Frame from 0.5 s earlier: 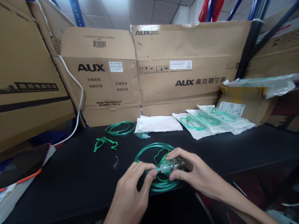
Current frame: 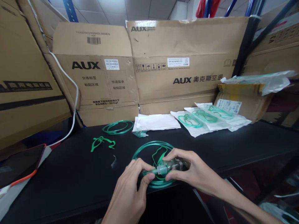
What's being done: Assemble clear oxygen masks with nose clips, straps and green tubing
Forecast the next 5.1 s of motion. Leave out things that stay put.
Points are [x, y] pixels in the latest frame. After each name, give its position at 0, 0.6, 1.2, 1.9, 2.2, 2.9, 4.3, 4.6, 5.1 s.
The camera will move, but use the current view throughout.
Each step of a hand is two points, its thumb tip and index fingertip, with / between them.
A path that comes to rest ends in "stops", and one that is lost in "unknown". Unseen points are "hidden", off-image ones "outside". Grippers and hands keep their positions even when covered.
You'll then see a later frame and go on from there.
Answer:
left hand: [151, 171]/[153, 176] [154, 169]/[156, 167] [150, 170]/[156, 170] [149, 172]/[155, 172] [150, 172]/[155, 171] [152, 169]/[154, 174] [153, 171]/[157, 173] [152, 170]/[155, 170] [151, 172]/[156, 172]
right hand: [163, 179]/[165, 166] [162, 168]/[166, 164] [163, 173]/[166, 166] [162, 176]/[166, 167] [162, 177]/[165, 167] [163, 176]/[165, 161] [162, 176]/[164, 164] [162, 174]/[164, 166] [161, 180]/[164, 167]

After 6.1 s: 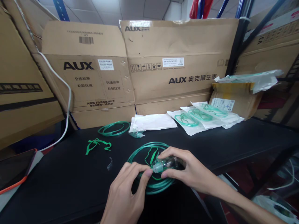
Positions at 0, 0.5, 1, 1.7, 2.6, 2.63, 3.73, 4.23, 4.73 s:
clear oxygen mask with green strap: [167, 164] [168, 165] [166, 164] [166, 155] [168, 152] [167, 153] [169, 146] [171, 144] [173, 143]
coiled green tubing: [149, 167] [150, 168] [150, 168] [154, 171] [154, 171] [154, 171] [158, 173] [169, 171] [180, 169]
left hand: [148, 171]/[150, 178] [150, 171]/[151, 178] [151, 173]/[153, 173] [149, 151]/[152, 153] [135, 140]/[131, 157] [133, 140]/[129, 158] [144, 188]/[148, 180] unknown
right hand: [160, 178]/[159, 163] [159, 180]/[159, 165] [163, 171]/[156, 160] [176, 165]/[163, 163] [178, 159]/[167, 157] [178, 158]/[167, 157] unknown

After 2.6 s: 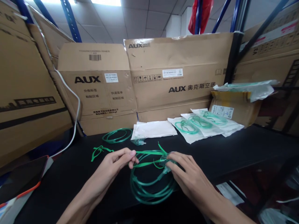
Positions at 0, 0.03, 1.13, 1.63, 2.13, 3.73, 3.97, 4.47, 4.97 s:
clear oxygen mask with green strap: [166, 162] [166, 162] [168, 155] [170, 154] [172, 152] hidden hidden hidden [192, 168]
coiled green tubing: [153, 179] [153, 179] [158, 182] [168, 180] [178, 178] hidden hidden hidden [217, 190]
white packaging pouch: [155, 129] [155, 129] [155, 129] [155, 129] [153, 129] [164, 152] [165, 154] [170, 160] [169, 160]
left hand: [137, 150]/[133, 166] [135, 150]/[131, 166] [144, 195]/[148, 188] unknown

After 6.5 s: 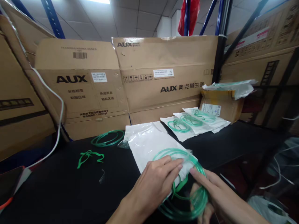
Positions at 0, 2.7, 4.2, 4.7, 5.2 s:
white packaging pouch: [156, 152] [197, 119] [229, 110] [213, 114] [200, 117]
left hand: [180, 167]/[188, 162] [144, 196]/[144, 201] unknown
right hand: [183, 167]/[181, 181] [156, 159]/[159, 161] [230, 113]/[225, 105] unknown

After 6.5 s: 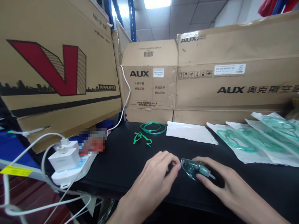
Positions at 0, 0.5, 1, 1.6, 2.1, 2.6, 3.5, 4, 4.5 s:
clear oxygen mask without strap: [194, 169] [216, 188] [212, 190] [209, 183] [210, 184] [206, 179] [204, 177] [203, 176] [207, 180]
metal nose clip: [178, 164] [198, 184] [197, 183] [197, 179] [198, 180] [194, 172] [202, 179] [201, 183] [204, 181]
left hand: [177, 165]/[181, 168] [198, 185]/[202, 191] [202, 192]/[203, 181] [201, 188]/[204, 167] [201, 187]/[205, 167] [194, 176]/[201, 160] [202, 187]/[207, 184] [202, 186]/[204, 193] [200, 179]/[207, 178]
right hand: [196, 173]/[191, 161] [211, 188]/[202, 172] [210, 189]/[201, 176] [209, 180]/[197, 169] [213, 184]/[201, 171] [214, 190]/[205, 172] [212, 180]/[218, 182] [207, 183]/[203, 162] [200, 192]/[210, 180]

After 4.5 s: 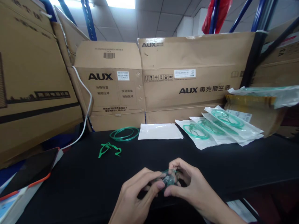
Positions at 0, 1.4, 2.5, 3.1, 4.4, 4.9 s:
clear oxygen mask without strap: [167, 179] [166, 179] [164, 186] [164, 186] [168, 197] [166, 189]
metal nose clip: [165, 181] [165, 177] [164, 187] [165, 188] [168, 206] [166, 196]
left hand: [160, 181]/[167, 178] [161, 177]/[166, 176] [166, 191]/[163, 188] [163, 187]/[162, 194] [166, 197]/[166, 212] [162, 192]/[164, 184]
right hand: [159, 195]/[170, 178] [165, 182]/[166, 180] [168, 202]/[169, 189] [165, 194]/[166, 192] [165, 207]/[172, 214] [165, 200]/[166, 193]

